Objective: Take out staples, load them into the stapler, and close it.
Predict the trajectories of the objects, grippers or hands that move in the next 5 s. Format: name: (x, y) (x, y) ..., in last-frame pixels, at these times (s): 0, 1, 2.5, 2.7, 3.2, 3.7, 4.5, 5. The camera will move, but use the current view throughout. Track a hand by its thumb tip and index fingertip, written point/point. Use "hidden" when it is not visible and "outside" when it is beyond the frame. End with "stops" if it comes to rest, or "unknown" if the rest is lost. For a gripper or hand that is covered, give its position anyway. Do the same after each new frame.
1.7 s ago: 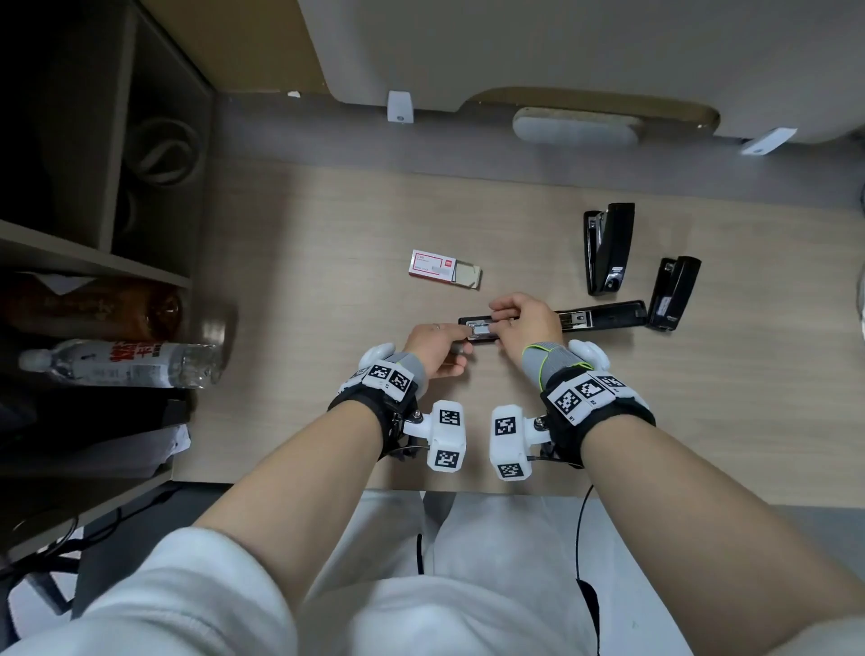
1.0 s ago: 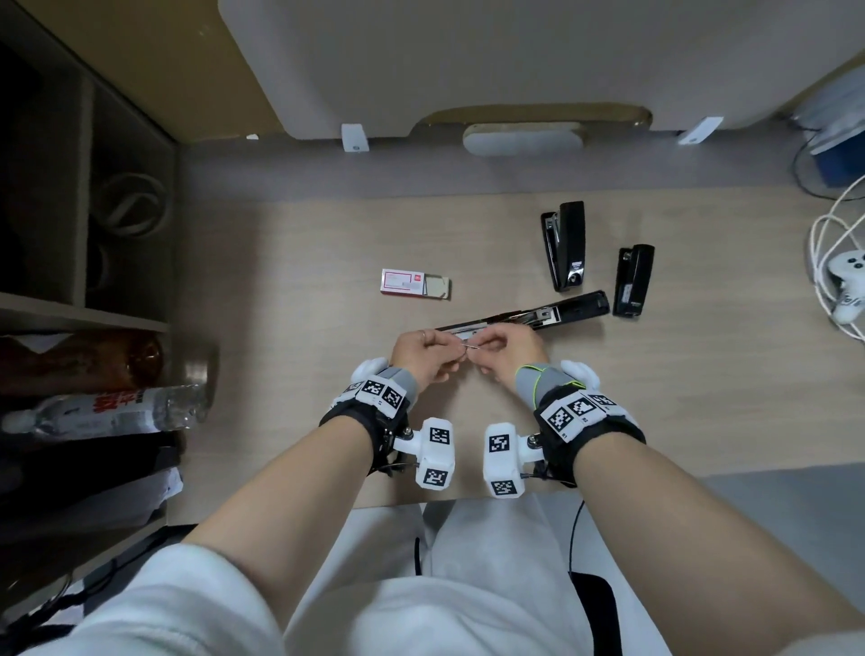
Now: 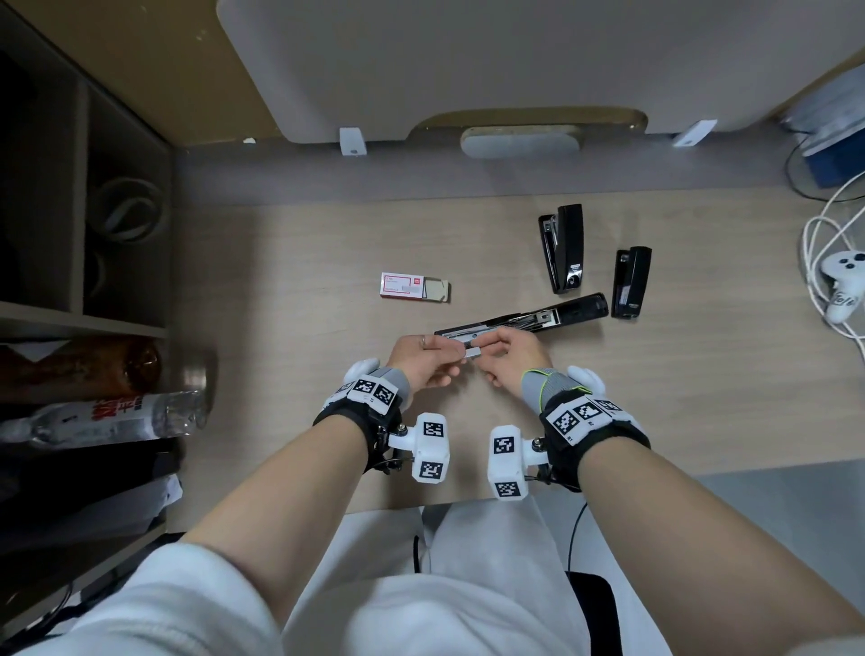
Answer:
gray-topped stapler: (524, 321) (523, 321) (529, 321) (530, 321) (530, 322) (519, 326) (484, 336) (477, 336)
strip of staples: (472, 350) (472, 322) (476, 329) (479, 328) (477, 329) (475, 330) hidden hidden
left hand: (463, 351)/(463, 351) (453, 342)/(442, 345) (461, 330)/(453, 337) (464, 330)/(452, 336) (459, 332)/(455, 337) (445, 331)/(451, 334) (434, 320)/(443, 334) (472, 331)/(437, 339)
right hand: (480, 362)/(473, 351) (479, 330)/(470, 322) (488, 329)/(494, 321) (497, 328)/(501, 319) (497, 335)/(486, 320) (537, 304)/(541, 309) (492, 320)/(492, 313) (489, 336)/(487, 314)

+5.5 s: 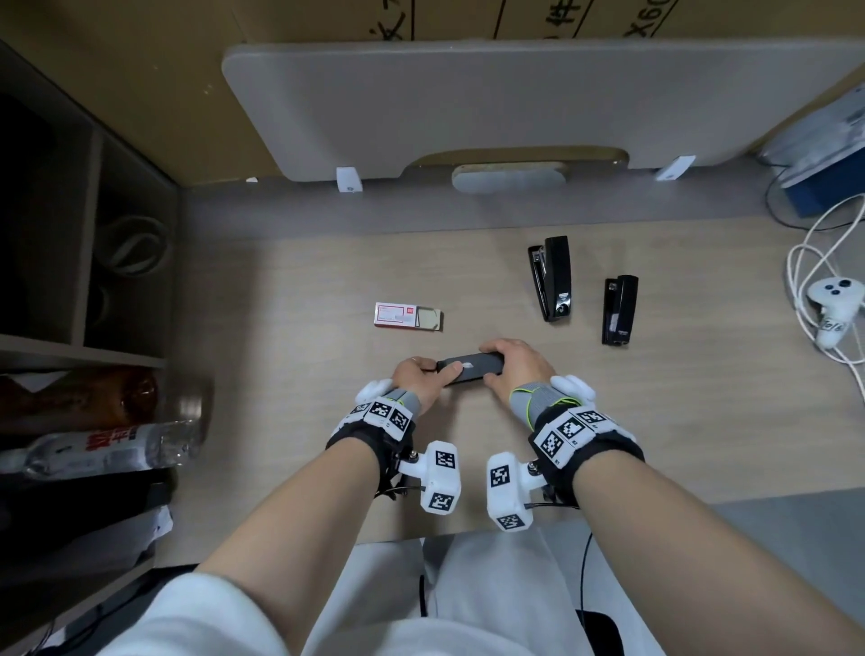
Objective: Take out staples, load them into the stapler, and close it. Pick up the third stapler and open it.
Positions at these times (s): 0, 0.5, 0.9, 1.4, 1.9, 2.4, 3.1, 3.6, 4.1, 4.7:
gray-topped stapler: (470, 367) (545, 374) (577, 379) (577, 371) (623, 316) (601, 274) (589, 282) stops
small black stapler: (619, 310) (619, 310) (619, 310) (619, 310) (619, 310) (619, 310) (622, 303) (601, 375) (484, 352) (454, 360)
left hand: (466, 363)/(440, 369) (508, 349)/(512, 374) (558, 359)/(555, 368) (605, 351)/(575, 360) (620, 288)/(603, 315) (577, 267)/(550, 283) (552, 286)/(552, 301) (596, 332)/(594, 340) (418, 375)/(420, 359) (363, 360)/(366, 346)
right hand: (490, 377)/(481, 348) (536, 393)/(565, 406) (576, 374)/(608, 368) (612, 379)/(596, 361) (608, 334)/(608, 323) (582, 278)/(607, 282) (625, 315)/(637, 277) (600, 370)/(606, 359) (538, 341)/(533, 330) (477, 335)/(478, 316)

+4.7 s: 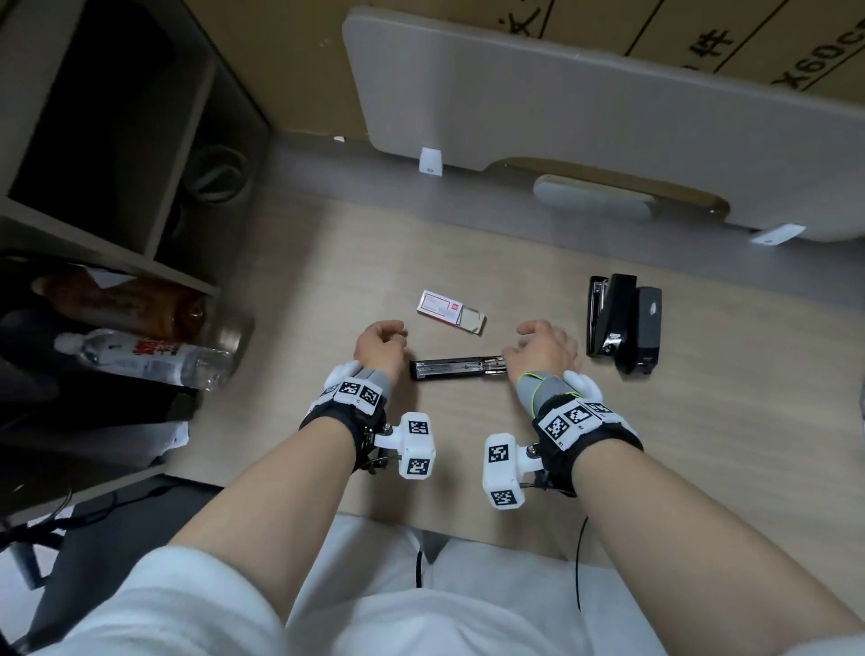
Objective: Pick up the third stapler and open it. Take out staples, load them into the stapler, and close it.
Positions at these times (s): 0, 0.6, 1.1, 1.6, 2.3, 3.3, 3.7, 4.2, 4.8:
red and white staple box: (450, 312) (455, 311) (463, 298) (460, 296) (452, 299) stops
strip of staples: hidden hidden hidden hidden (446, 314) (428, 365) (430, 357) (430, 359) (441, 345)
left hand: (396, 341)/(404, 329) (442, 307)/(434, 303) (446, 283)/(443, 289) (442, 283)/(439, 290) (439, 304)/(441, 313) (420, 354)/(420, 355) (422, 355)/(424, 355) (419, 355)/(420, 349) (410, 351)/(414, 344)
right hand: (515, 350)/(520, 331) (480, 325)/(476, 322) (488, 320)/(479, 318) (473, 298)/(479, 317) (435, 323)/(449, 317) (429, 370)/(425, 357) (422, 366)/(436, 353) (416, 368)/(423, 357) (439, 350)/(437, 339)

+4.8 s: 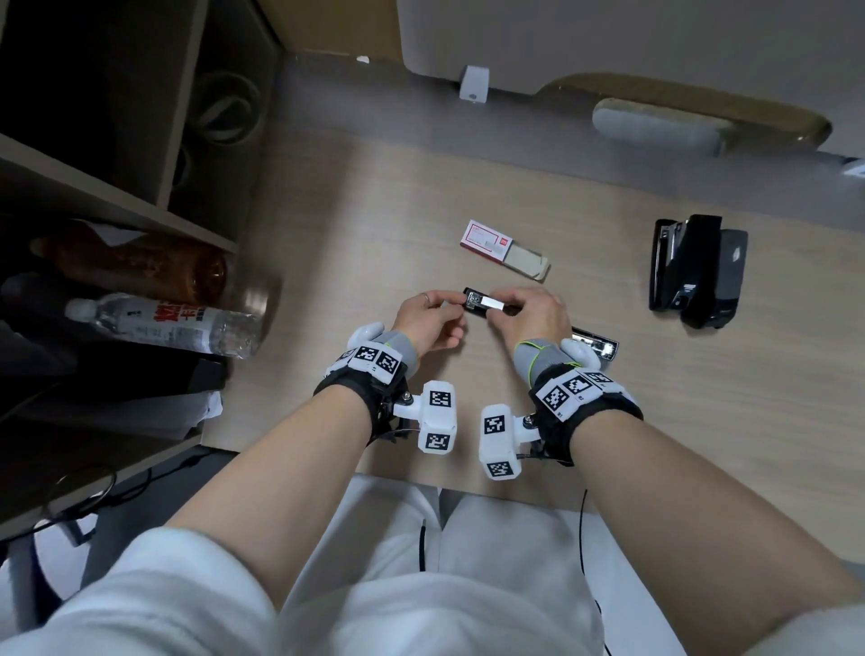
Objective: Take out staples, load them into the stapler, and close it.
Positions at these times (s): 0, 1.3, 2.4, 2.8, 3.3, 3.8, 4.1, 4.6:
strip of staples: (493, 303) (478, 316) (505, 319) (509, 313) (512, 315) (514, 313) (515, 314) (495, 309)
right hand: (493, 308)/(488, 296) (496, 334)/(493, 301) (526, 323)/(517, 312) (530, 318)/(523, 311) (531, 319)/(524, 314) (530, 318)/(528, 310) (534, 318)/(531, 310) (532, 318)/(522, 300)

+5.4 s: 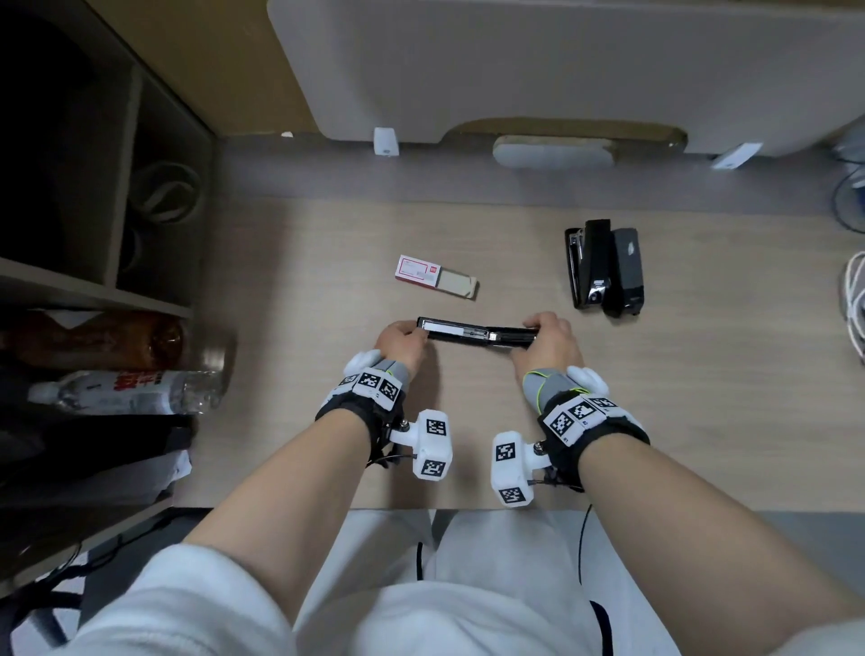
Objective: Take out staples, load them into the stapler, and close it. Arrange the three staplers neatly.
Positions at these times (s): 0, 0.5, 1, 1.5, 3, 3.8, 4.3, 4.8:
small black stapler: (484, 334) (450, 327) (443, 330) (489, 347) (657, 280) stops
left hand: (426, 330)/(425, 326) (411, 317)/(422, 336) (432, 324)/(417, 329) (457, 330)/(454, 345) (619, 297)/(592, 294) (422, 289)/(405, 277) (416, 260)/(409, 256) (433, 275)/(435, 270)
right hand: (519, 349)/(522, 326) (461, 338)/(455, 315) (459, 338)/(452, 322) (497, 364)/(497, 352) (657, 317)/(659, 336) (509, 300)/(504, 313) (466, 278)/(475, 283) (471, 277)/(460, 269)

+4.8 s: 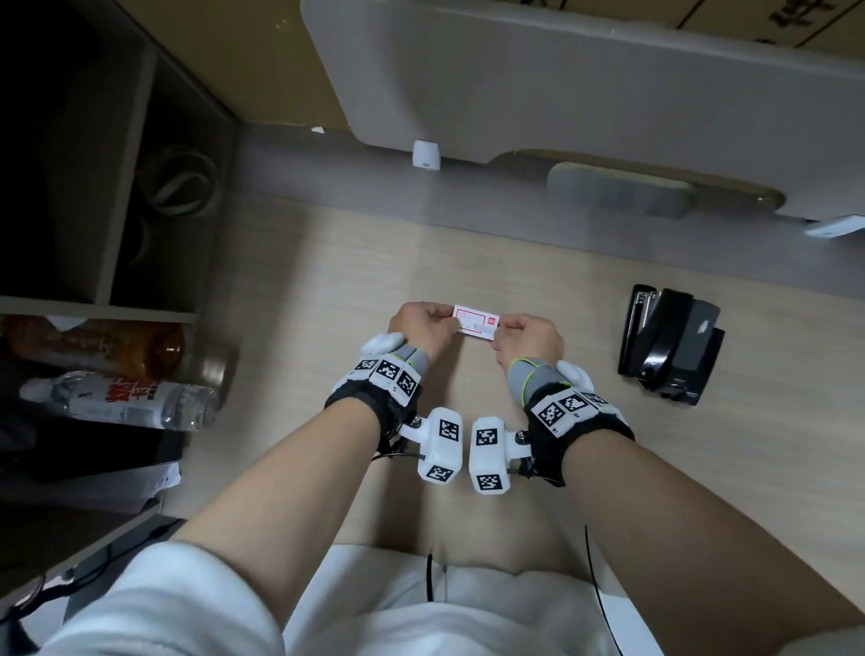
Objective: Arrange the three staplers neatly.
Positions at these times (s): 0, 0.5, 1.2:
red and white staple box: (476, 322) (587, 324) (626, 336)
left hand: (456, 321)/(459, 313) (561, 361)/(553, 346) (631, 356)/(617, 334)
right hand: (498, 330)/(487, 316) (603, 334)/(602, 307) (705, 392)/(715, 361)

